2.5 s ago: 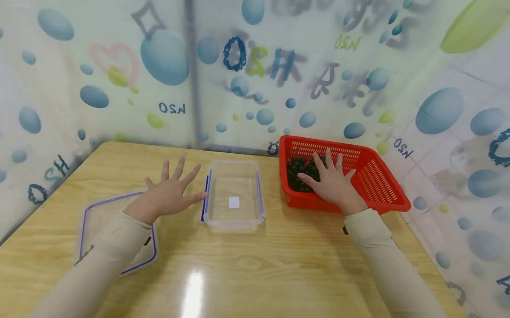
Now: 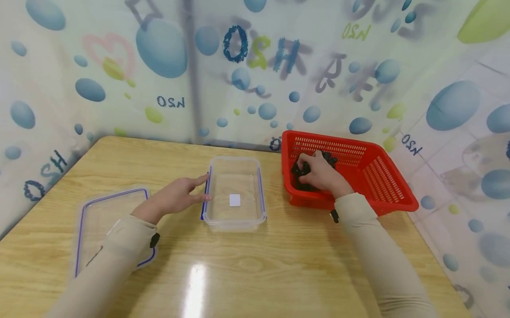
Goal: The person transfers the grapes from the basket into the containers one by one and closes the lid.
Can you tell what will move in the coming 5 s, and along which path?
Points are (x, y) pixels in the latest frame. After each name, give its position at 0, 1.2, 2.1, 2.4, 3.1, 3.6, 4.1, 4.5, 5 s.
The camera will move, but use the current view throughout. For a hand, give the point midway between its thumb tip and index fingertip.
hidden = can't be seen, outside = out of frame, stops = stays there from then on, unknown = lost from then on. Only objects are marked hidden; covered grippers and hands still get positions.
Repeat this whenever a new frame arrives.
bunch of dark grapes: (303, 175) (240, 158) (226, 184) (227, 183) (233, 184) stops
bunch of dark grapes: (328, 161) (328, 161) (328, 161) (328, 161) (328, 161) (328, 161) (320, 170) (320, 172) (322, 154)
right hand: (295, 175) (235, 164) (219, 182) (220, 180) (255, 154) (313, 150) (308, 168) (310, 169) (317, 150)

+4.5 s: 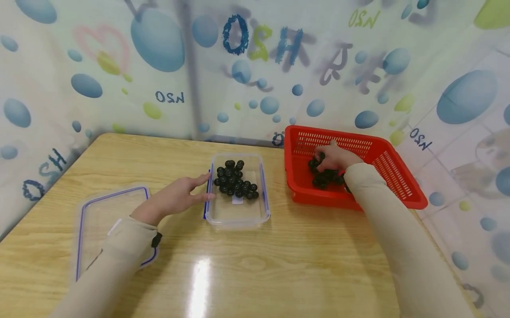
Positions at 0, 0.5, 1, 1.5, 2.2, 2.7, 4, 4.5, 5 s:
bunch of dark grapes: (325, 170) (328, 152) (269, 157) (232, 190) (230, 188) (231, 190) (235, 192) stops
clear lid with blue trim: (116, 232) (116, 232) (116, 232) (116, 232) (116, 232) (116, 232) (116, 232) (119, 234) (125, 213)
right hand: (314, 166) (321, 146) (267, 156) (227, 185) (218, 183) (228, 187) (152, 216) (153, 224) (166, 202)

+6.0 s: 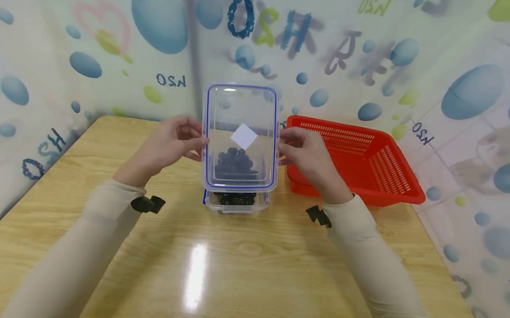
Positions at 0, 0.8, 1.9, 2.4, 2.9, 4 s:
clear lid with blue trim: (241, 138) (238, 166) (238, 171) (238, 171) (237, 172) hidden
left hand: (202, 139) (205, 157) (213, 156) stops
right hand: (271, 140) (258, 157) (257, 164) stops

